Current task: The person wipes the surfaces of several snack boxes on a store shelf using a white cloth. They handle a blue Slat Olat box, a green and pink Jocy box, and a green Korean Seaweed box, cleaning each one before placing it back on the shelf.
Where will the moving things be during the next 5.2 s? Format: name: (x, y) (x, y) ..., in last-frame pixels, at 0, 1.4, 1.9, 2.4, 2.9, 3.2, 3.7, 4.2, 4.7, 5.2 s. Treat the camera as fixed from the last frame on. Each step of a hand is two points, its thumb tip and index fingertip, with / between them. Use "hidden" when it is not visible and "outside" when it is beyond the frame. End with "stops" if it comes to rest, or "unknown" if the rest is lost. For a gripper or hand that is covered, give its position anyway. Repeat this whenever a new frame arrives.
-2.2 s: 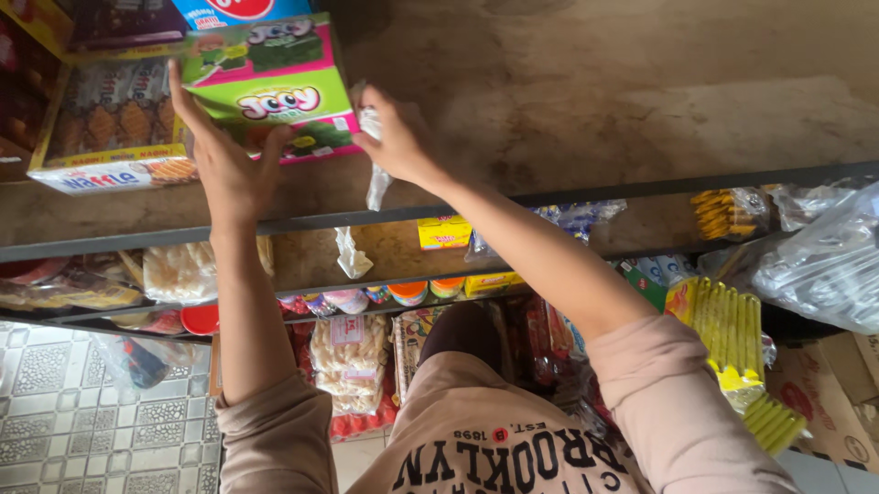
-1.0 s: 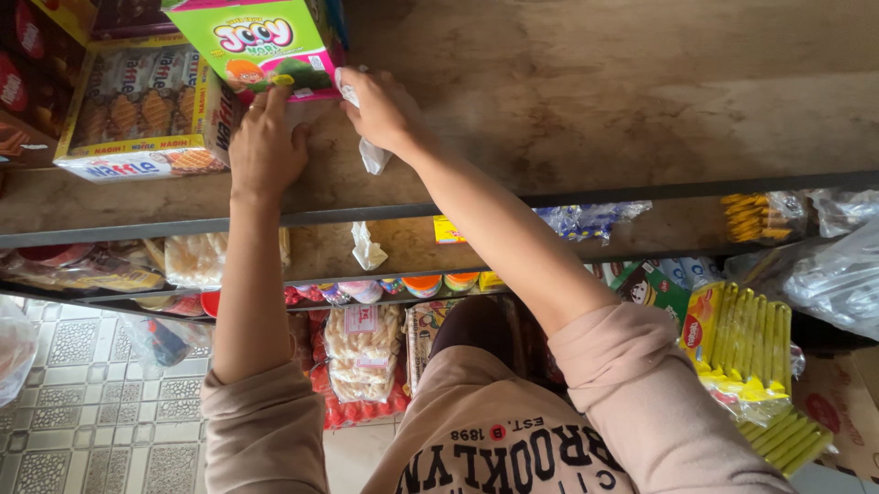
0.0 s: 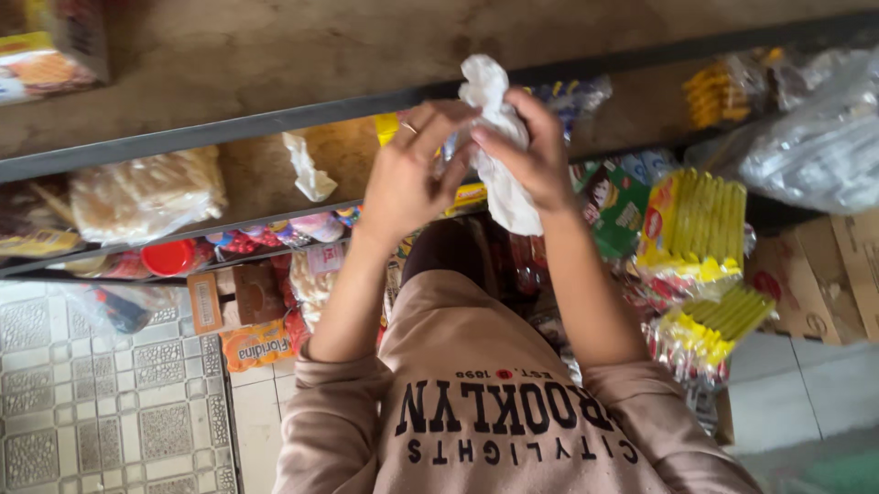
white cloth: (500, 144) (553, 276) (547, 288) (564, 275) (551, 258) (552, 248) (560, 228) (567, 253) (633, 242) (615, 87)
green Korean Seaweed box: (608, 206) (580, 209) (555, 212) (532, 218) (516, 218) (514, 216) (508, 207) (539, 196) (634, 144) outside
pack of yellow stick snacks: (695, 224) (695, 224) (656, 203) (632, 187) (627, 181) (638, 180) stops
left hand: (469, 151)/(474, 115) (551, 209)/(535, 198) (533, 208)/(512, 199) (509, 215)/(479, 210) (478, 206)/(470, 203) (475, 205)/(478, 201) (465, 193)/(469, 182) (483, 194)/(488, 169) (543, 144)/(539, 102) outside
right hand: (480, 137)/(484, 111) (559, 257)/(574, 248) (545, 263)/(565, 255) (576, 241)/(567, 243) (566, 225)/(569, 220) (568, 218)/(559, 216) (576, 199)/(563, 186) (578, 204)/(562, 197) (695, 169)/(696, 156) (632, 26)/(633, 12)

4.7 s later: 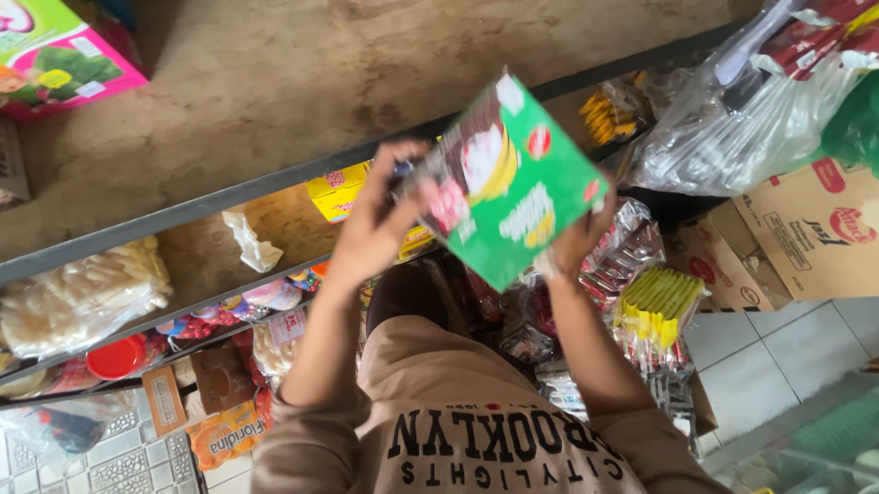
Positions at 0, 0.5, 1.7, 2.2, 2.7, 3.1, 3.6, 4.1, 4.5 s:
white cloth: (547, 261) (496, 131) (387, 46) (346, 1) (423, 4) outside (420, 51) outside (374, 50)
green Korean Seaweed box: (505, 181) (406, 46) (401, 54) (411, 49) (401, 49) (415, 47) (402, 45) (404, 54) (419, 37)
left hand: (433, 193)/(424, 158) outside/(322, 1) (390, 136)/(321, 6) (394, 131)/outside (395, 131)/outside (394, 131)/outside (394, 130)/outside (395, 131)/outside (390, 139)/(364, 19)
right hand: (579, 188)/(577, 177) (495, 81)/(493, 70) (419, 52)/(411, 50) (362, 33)/(333, 33) (431, 37)/(423, 30) (359, 28)/(353, 23) (432, 86)/(430, 83) (374, 19)/(367, 7) (385, 88)/(382, 82)

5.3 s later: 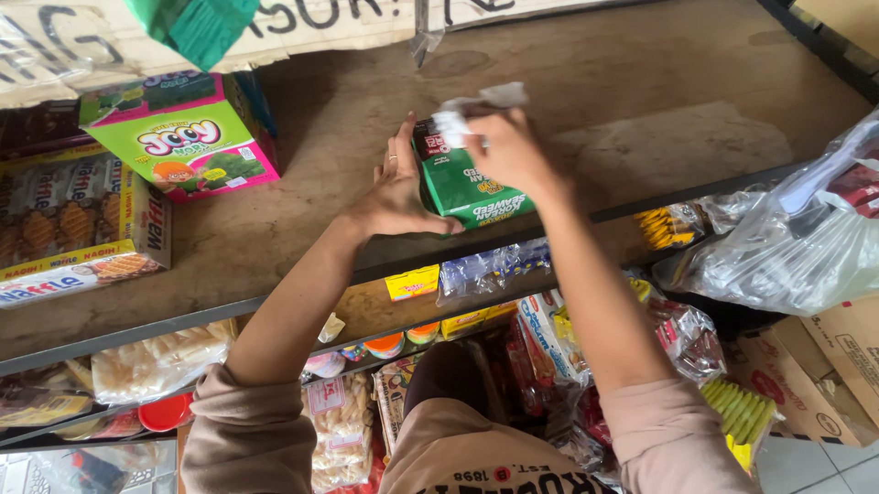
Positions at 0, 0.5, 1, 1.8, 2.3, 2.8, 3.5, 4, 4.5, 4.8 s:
white cloth: (467, 115) (469, 187) (503, 180) (459, 194) (506, 182) (560, 173) (545, 134) (481, 120) (446, 207) (436, 200)
green Korean Seaweed box: (474, 170) (470, 161) (462, 167) (473, 165) (468, 168) (487, 164) (469, 170) (450, 175) (458, 165) (456, 158)
left hand: (456, 232)/(407, 116) (442, 235)/(420, 126) (445, 239)/(414, 128) (435, 241)/(420, 133) (440, 240)/(419, 132) (440, 176)/(421, 118) (395, 147)/(392, 95) (413, 153)/(403, 113) (413, 145)/(398, 111) (412, 144)/(401, 113)
right hand: (466, 137)/(464, 139) (486, 219)/(463, 217) (509, 206)/(502, 208) (464, 224)/(454, 225) (510, 209)/(501, 210) (564, 184)/(565, 173) (545, 118)/(543, 109) (504, 148)/(492, 127) (456, 249)/(428, 250) (447, 231)/(417, 229)

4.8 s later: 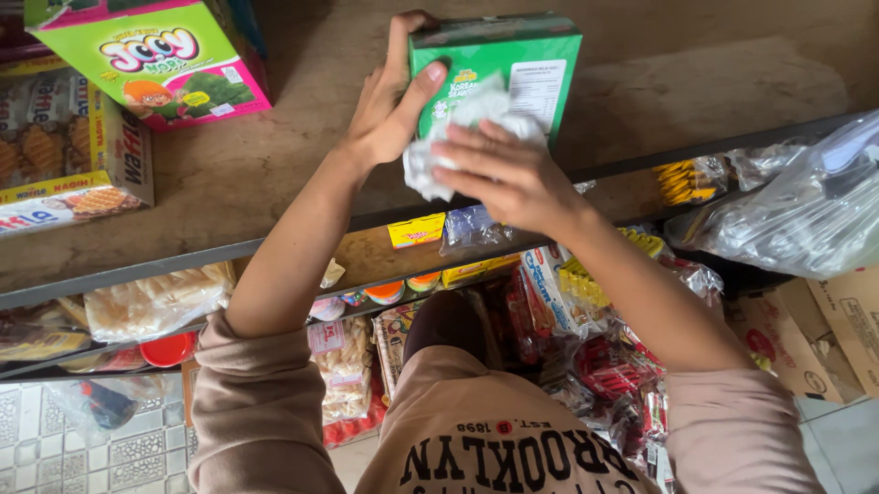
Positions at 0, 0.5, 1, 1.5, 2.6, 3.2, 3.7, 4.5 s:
white cloth: (464, 137) (561, 34) (568, 113) (609, 50) (573, 90) (518, 119) (586, 127) (605, 84)
green Korean Seaweed box: (492, 85) (484, 98) (489, 97) (511, 93) (502, 134) (525, 115) (515, 140) (512, 148)
left hand: (440, 65)/(427, 23) (442, 69)/(422, 23) (442, 69)/(420, 20) (482, 148)/(425, 26) (478, 170)/(456, 92) (494, 169)/(470, 115) (492, 188)/(484, 134) (501, 205)/(446, 139)
right hand: (474, 174)/(441, 171) (569, 62)/(564, 34) (556, 107)/(550, 80) (613, 67)/(609, 34) (574, 136)/(569, 112) (499, 171)/(487, 145) (558, 160)/(557, 134) (600, 129)/(610, 99)

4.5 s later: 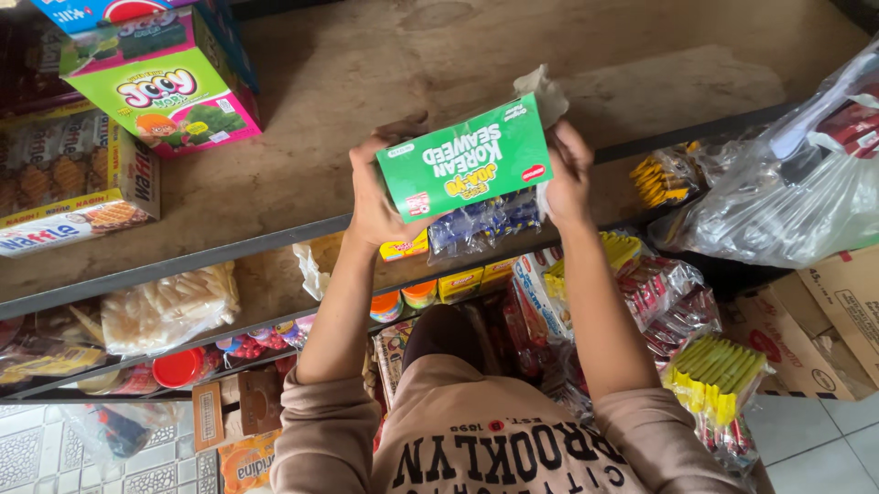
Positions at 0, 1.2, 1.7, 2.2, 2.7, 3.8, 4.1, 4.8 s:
white cloth: (545, 103) (584, 113) (486, 147) (524, 105) (473, 168) (539, 200) (505, 224) (544, 121)
green Korean Seaweed box: (464, 158) (493, 145) (481, 120) (471, 145) (484, 128) (478, 105) (489, 107) (442, 118)
left hand: (452, 203)/(395, 145) (446, 183)/(423, 94) (443, 185)/(436, 125) (438, 189)/(438, 132) (449, 177)/(435, 130) (434, 147)/(408, 100) (445, 170)/(388, 127) (403, 119)/(355, 66)
right hand: (547, 141)/(551, 116) (563, 133)/(582, 105) (467, 185)/(462, 161) (530, 132)/(524, 102) (466, 203)/(444, 186) (553, 153)/(526, 149) (519, 196)/(519, 171) (543, 149)/(557, 116)

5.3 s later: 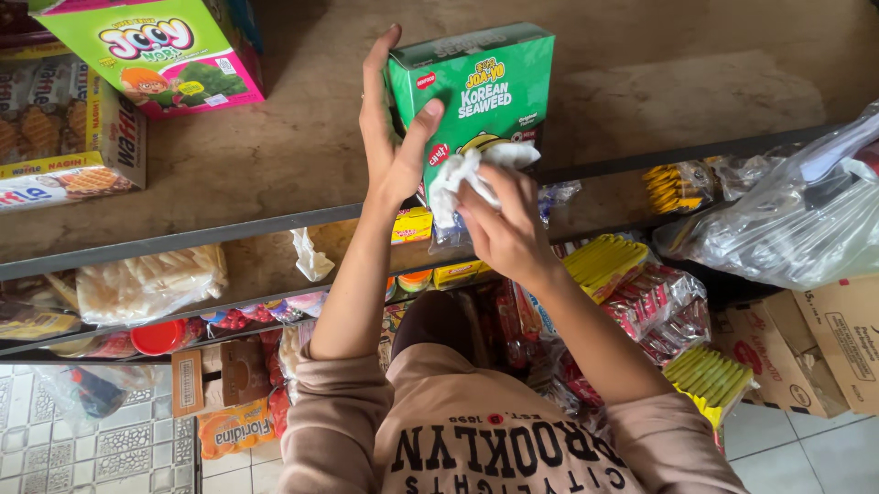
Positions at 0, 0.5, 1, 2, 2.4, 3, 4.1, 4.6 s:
white cloth: (470, 174) (498, 159) (495, 159) (498, 178) (538, 86) (466, 189) (449, 153) (448, 150)
green Korean Seaweed box: (474, 107) (480, 104) (479, 106) (479, 110) (476, 116) (478, 108) (435, 76) (440, 72)
left hand: (438, 107)/(393, 32) (447, 106)/(403, 34) (445, 113)/(404, 37) (448, 121)/(407, 41) (447, 121)/(409, 44) (441, 113)/(400, 40) (354, 73)/(379, 64) (360, 72)/(394, 65)
right hand: (463, 206)/(458, 183) (493, 189)/(478, 168) (492, 192)/(478, 164) (500, 210)/(482, 183) (532, 124)/(524, 84) (468, 216)/(445, 200) (444, 176)/(438, 165) (433, 174)/(419, 165)

